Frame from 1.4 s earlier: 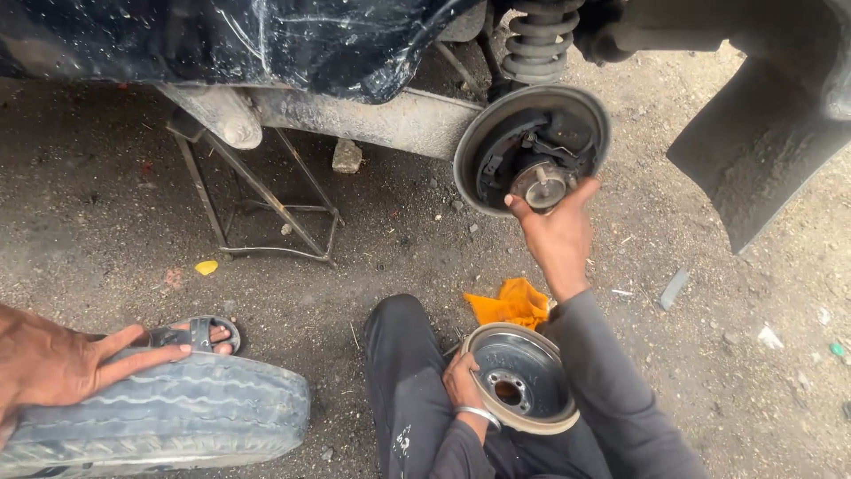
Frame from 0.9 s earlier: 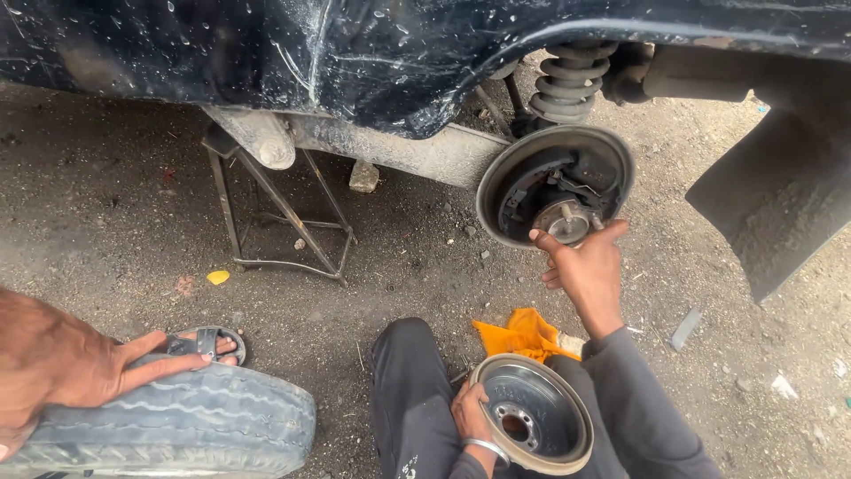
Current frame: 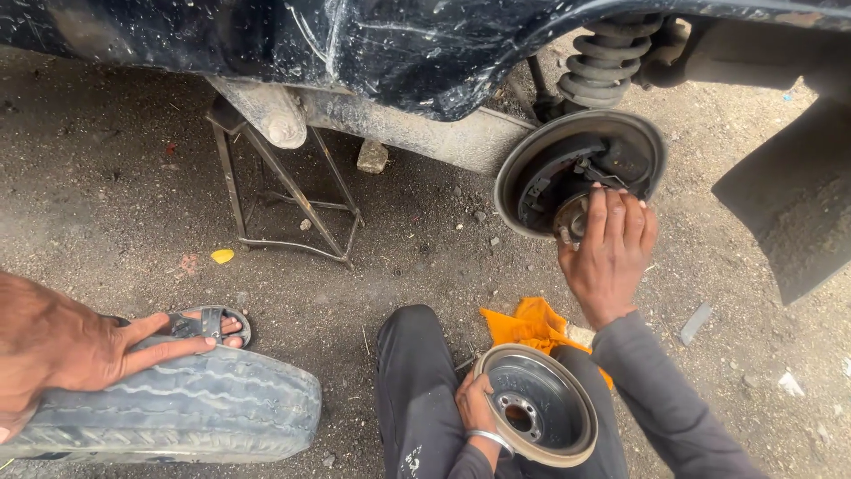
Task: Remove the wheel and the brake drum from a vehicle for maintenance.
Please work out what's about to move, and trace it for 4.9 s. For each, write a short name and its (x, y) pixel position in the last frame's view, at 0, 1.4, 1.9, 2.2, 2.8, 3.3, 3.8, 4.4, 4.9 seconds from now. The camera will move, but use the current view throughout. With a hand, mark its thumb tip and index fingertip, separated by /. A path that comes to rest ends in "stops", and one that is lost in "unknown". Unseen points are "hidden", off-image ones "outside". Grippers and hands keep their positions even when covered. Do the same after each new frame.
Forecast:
round metal brake drum: (533, 404) (514, 398) (519, 391) (523, 396) (528, 394) (528, 388) (525, 391) stops
orange cloth: (532, 326) (527, 323) (530, 318) (538, 320) (558, 327) stops
left hand: (485, 382)/(491, 363) (479, 394)/(471, 366) (488, 388)/(476, 360) (491, 390)/(480, 370) (497, 394)/(478, 360) (498, 389)/(478, 359) (494, 390)/(475, 363) (489, 396)/(468, 371) (489, 393)/(467, 366)
right hand: (566, 232)/(604, 185) (517, 353)/(507, 345) (516, 341)/(526, 341) (522, 341)/(530, 341) (593, 341)/(588, 332) (594, 374)/(604, 366) (597, 372)/(588, 335) (585, 392)/(566, 381) (593, 397)/(575, 382)

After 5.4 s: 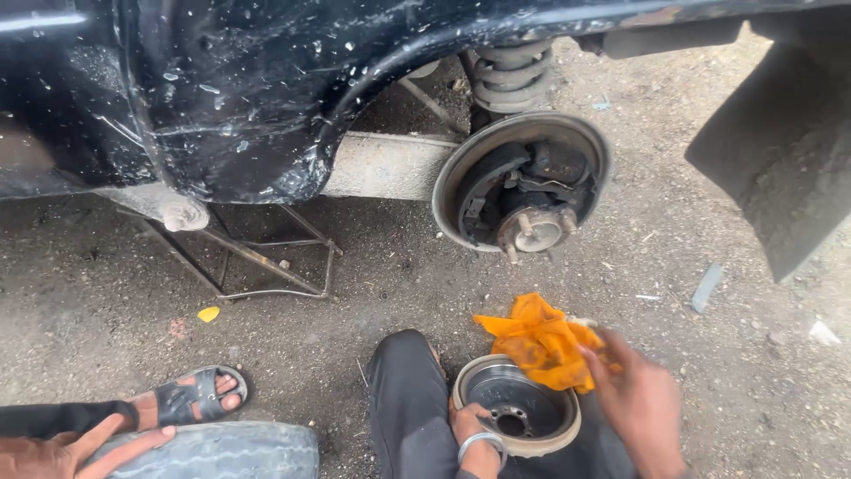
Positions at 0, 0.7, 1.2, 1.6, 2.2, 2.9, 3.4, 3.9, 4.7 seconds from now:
round metal brake drum: (516, 406) (486, 397) (498, 398) (502, 395) (505, 394) (507, 386) (509, 375) (511, 372) (509, 367)
orange cloth: (543, 341) (520, 336) stops
wheel hub with studs: (535, 232) (528, 233) (525, 232) (514, 227) (526, 226) (529, 218) (534, 205) (531, 202) (527, 202)
left hand: (483, 410)/(463, 382) (475, 405)/(454, 378) (475, 402)/(457, 372) (473, 398)/(457, 373) (474, 397)/(456, 371) (475, 404)/(456, 374) (483, 379)/(465, 351) (483, 372)/(464, 347) (483, 370)/(467, 348)
right hand: (586, 362)/(589, 333) (480, 253)/(567, 229) (488, 259)/(552, 221) (481, 261)/(556, 214) (490, 264)/(572, 212) (493, 247)/(571, 231) (494, 216)/(571, 224) (504, 229)/(576, 196) (498, 225)/(566, 201)

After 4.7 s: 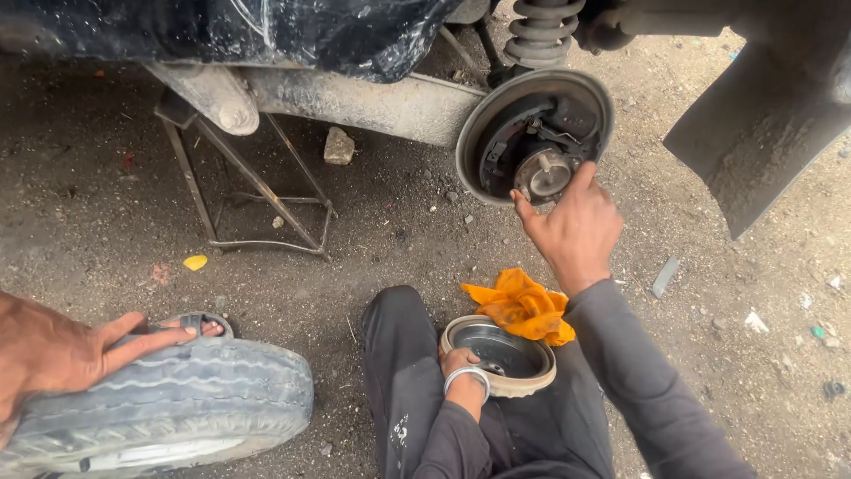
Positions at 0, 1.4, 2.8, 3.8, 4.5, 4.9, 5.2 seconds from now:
round metal brake drum: (497, 355) (468, 360) (466, 346) (467, 361) (468, 364) (458, 359) (468, 358)
wheel hub with studs: (547, 176) (535, 193) (522, 173) (522, 173) (523, 187) (537, 171) (527, 178)
left hand: (473, 356)/(455, 337) (438, 350)/(436, 347) (430, 330)/(438, 323) (429, 344)/(439, 336) (434, 343)/(443, 337) (443, 346)/(446, 341) (441, 342)/(447, 337)
right hand: (519, 194)/(582, 175) (518, 215)/(568, 193) (663, 361)/(673, 363) (503, 379)/(507, 374) (535, 180)/(564, 185) (546, 162)/(566, 169) (505, 187)/(511, 147)

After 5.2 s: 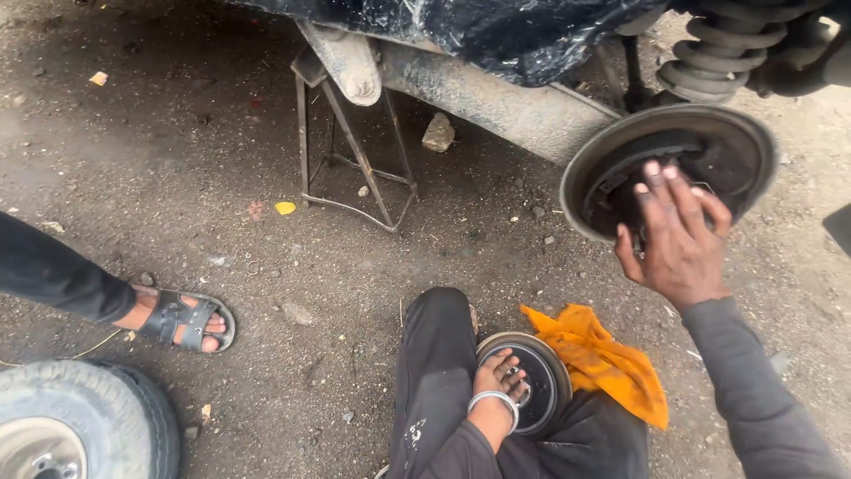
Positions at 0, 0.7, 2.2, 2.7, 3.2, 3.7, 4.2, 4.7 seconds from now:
round metal brake drum: (524, 382) (521, 383) (521, 383) (540, 385) (548, 386) (514, 359) stops
wheel hub with studs: (665, 221) (660, 224) (688, 245) (723, 229) (704, 229) (666, 202) (655, 198) (671, 195)
left hand: (500, 355)/(507, 353) (648, 237)/(649, 227) (692, 398)/(685, 353) (543, 356)/(538, 341) (564, 379)/(555, 363) (558, 402)/(546, 388) (555, 410)/(549, 384) (539, 401)/(541, 391)
right hand: (634, 224)/(658, 183) (686, 244)/(669, 252) (687, 266)/(712, 275) (791, 218)/(775, 241) (660, 249)/(667, 225) (680, 195)/(715, 188) (618, 201)/(627, 187) (607, 219)/(615, 213)

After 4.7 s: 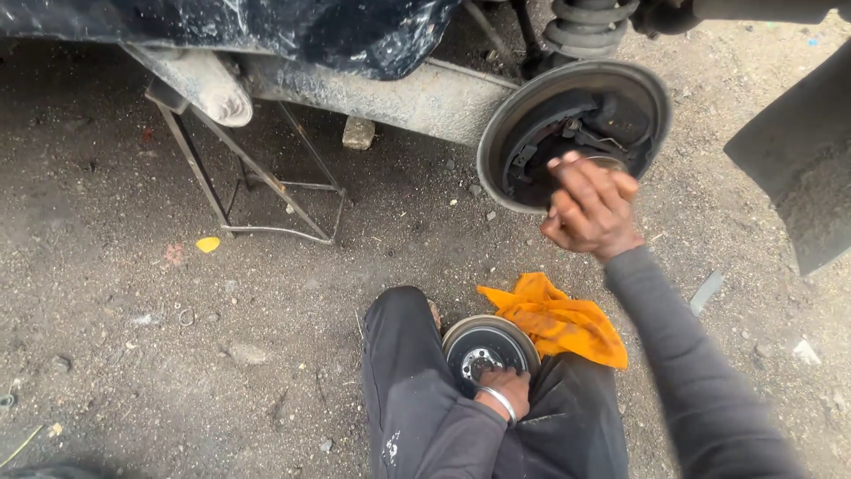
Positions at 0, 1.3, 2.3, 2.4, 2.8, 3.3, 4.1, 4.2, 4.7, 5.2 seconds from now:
orange cloth: (558, 319) (543, 308) (567, 309) (567, 309) (567, 309) (567, 309) (537, 304) (534, 303) (532, 305) (528, 292)
wheel hub with studs: (596, 173) (591, 196) stops
left hand: (519, 390)/(519, 379) (510, 394)/(510, 380) (514, 406)/(510, 379) (494, 407)/(485, 373) (433, 458)/(429, 414) (428, 445)/(429, 415) (428, 447)/(426, 422) (426, 446)/(424, 422) (419, 442)/(420, 420) (419, 437)/(421, 415)
right hand: (540, 210)/(546, 203) (574, 332)/(573, 322) (653, 464)/(629, 468) (667, 449)/(644, 445) (704, 388)/(621, 362) (599, 342)/(594, 329) (536, 328)/(522, 308) (537, 324)/(526, 309) (541, 328)/(569, 300) (538, 328)/(540, 315)

